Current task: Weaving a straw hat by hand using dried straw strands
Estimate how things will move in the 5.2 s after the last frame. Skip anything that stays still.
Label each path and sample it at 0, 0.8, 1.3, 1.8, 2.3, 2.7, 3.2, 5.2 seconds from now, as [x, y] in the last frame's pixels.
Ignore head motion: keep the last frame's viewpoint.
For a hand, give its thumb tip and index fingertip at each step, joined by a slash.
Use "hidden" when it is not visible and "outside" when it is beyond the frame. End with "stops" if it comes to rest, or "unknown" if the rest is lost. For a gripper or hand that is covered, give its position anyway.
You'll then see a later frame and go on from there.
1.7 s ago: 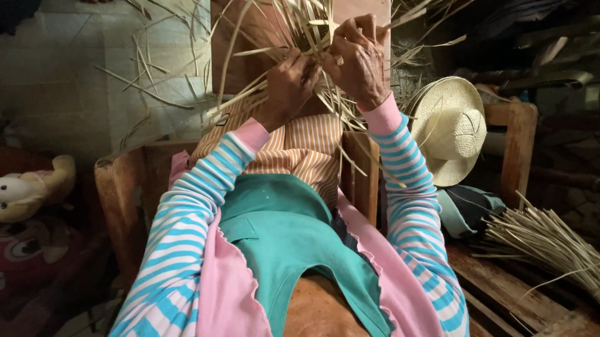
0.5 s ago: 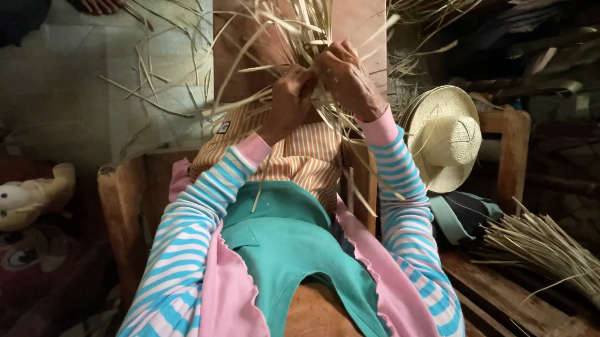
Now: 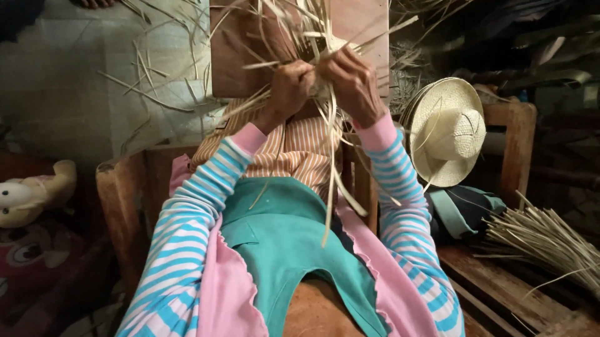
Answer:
partly woven straw hat with loose strands: [324, 64] [326, 66] [324, 69] [325, 72] [330, 73] [336, 75] [330, 75] [329, 74]
left hand: [312, 72]/[307, 79] [314, 67]/[310, 79] [319, 78]/[315, 83] [329, 81]/[326, 76] [320, 83]/[312, 92] [329, 82]/[316, 66] [336, 87]/[317, 88] [324, 73]/[327, 84]
right hand: [313, 69]/[318, 72] [323, 75]/[318, 73] [326, 53]/[323, 60] [336, 71]/[331, 67] [331, 86]/[337, 89] [344, 130]/[343, 133] [336, 83]/[331, 75] [342, 88]/[342, 82]

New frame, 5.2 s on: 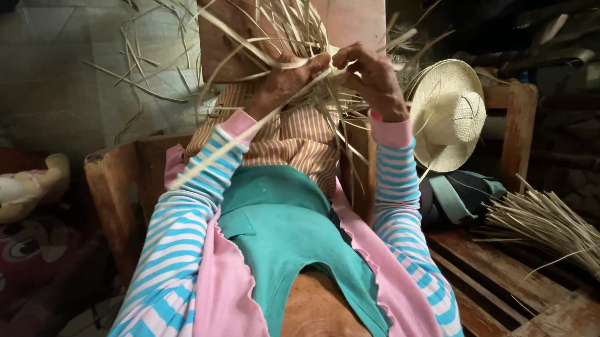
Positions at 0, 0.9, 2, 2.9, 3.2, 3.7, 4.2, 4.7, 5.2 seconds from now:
partly woven straw hat with loose strands: [323, 60] [320, 62] [337, 49] [343, 46] [338, 48] [335, 52] [328, 55] stops
left hand: [319, 58]/[322, 71] [305, 75]/[310, 77] [315, 70]/[312, 73] [329, 65]/[324, 71] [332, 67]/[322, 71] [330, 66]/[326, 71] [317, 68]/[312, 72] [319, 69]/[318, 64] [315, 75]/[309, 83]
right hand: [337, 74]/[337, 67] [319, 82]/[311, 78] [329, 73]/[330, 77] [348, 43]/[342, 51] [338, 45]/[341, 58] [344, 48]/[353, 55] [336, 45]/[338, 47] [325, 44]/[331, 49] [316, 60]/[317, 60]

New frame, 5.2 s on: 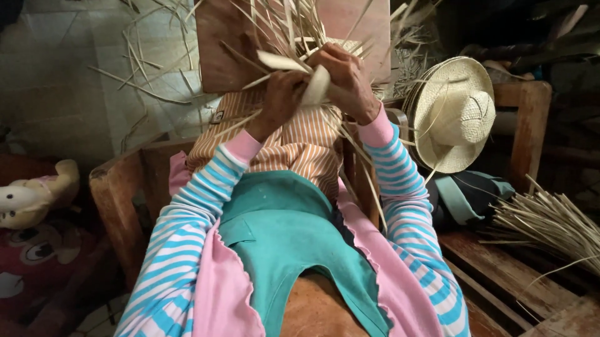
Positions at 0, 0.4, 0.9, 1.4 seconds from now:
left hand: [312, 83]/[305, 92] [305, 81]/[310, 81] [310, 72]/[306, 84] [313, 76]/[309, 88]
right hand: [310, 71]/[310, 72] [315, 105]/[315, 100] [380, 88]/[371, 95] [338, 81]/[330, 82]

